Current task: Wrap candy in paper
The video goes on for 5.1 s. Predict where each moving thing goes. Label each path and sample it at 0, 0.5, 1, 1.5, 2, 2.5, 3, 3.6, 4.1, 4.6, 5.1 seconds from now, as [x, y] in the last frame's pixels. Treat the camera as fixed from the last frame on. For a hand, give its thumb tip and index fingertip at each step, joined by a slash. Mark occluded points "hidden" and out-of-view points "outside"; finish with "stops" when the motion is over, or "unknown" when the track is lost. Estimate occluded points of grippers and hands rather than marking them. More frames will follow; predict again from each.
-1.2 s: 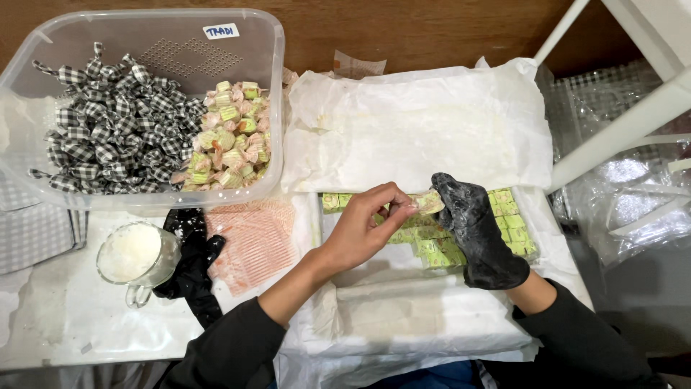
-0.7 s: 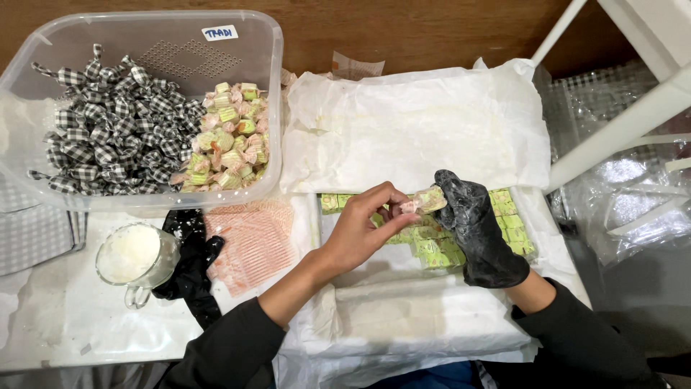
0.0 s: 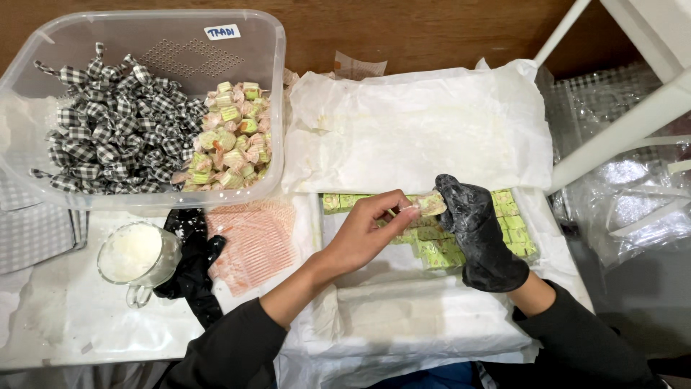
left hand: [415, 213]/[409, 221] [420, 221]/[417, 197] [425, 230]/[415, 213] [422, 223]/[410, 193] [421, 219]/[416, 207] [418, 216]/[412, 202] [396, 188]/[401, 229] [405, 192]/[403, 227] [401, 196]/[405, 222] [409, 203]/[404, 228] [405, 203]/[405, 231]
right hand: [435, 187]/[435, 201] [435, 201]/[434, 198] [434, 193]/[431, 192] [437, 206]/[440, 192] [432, 206]/[433, 188] [442, 190]/[432, 192] [442, 192]/[435, 203] [439, 197]/[435, 219] [436, 194]/[431, 219] [439, 188]/[428, 210] [441, 188]/[429, 209]

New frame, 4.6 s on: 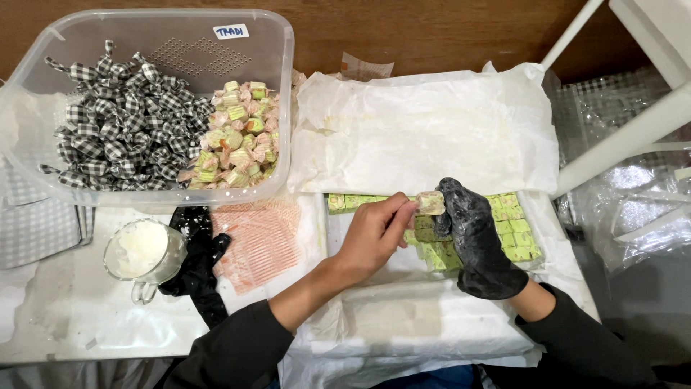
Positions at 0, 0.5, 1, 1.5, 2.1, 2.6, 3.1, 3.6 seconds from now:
green candy in pink patterned wrapper: [430, 203] [431, 203] [429, 203] [420, 203] [417, 203] [403, 196] [362, 215] [317, 209]
left hand: [414, 205]/[409, 229] [411, 205]/[410, 232] [414, 205]/[408, 204] [424, 218]/[419, 195] [422, 216]/[419, 191] [405, 210]/[401, 186] [357, 232]/[352, 201] [300, 225]/[293, 197]
right hand: [444, 190]/[433, 212] [446, 190]/[434, 211] [441, 197]/[430, 204] [459, 195]/[441, 199] [443, 198]/[431, 212] [421, 217]/[456, 182] [375, 234]/[380, 199] [338, 224]/[340, 186]

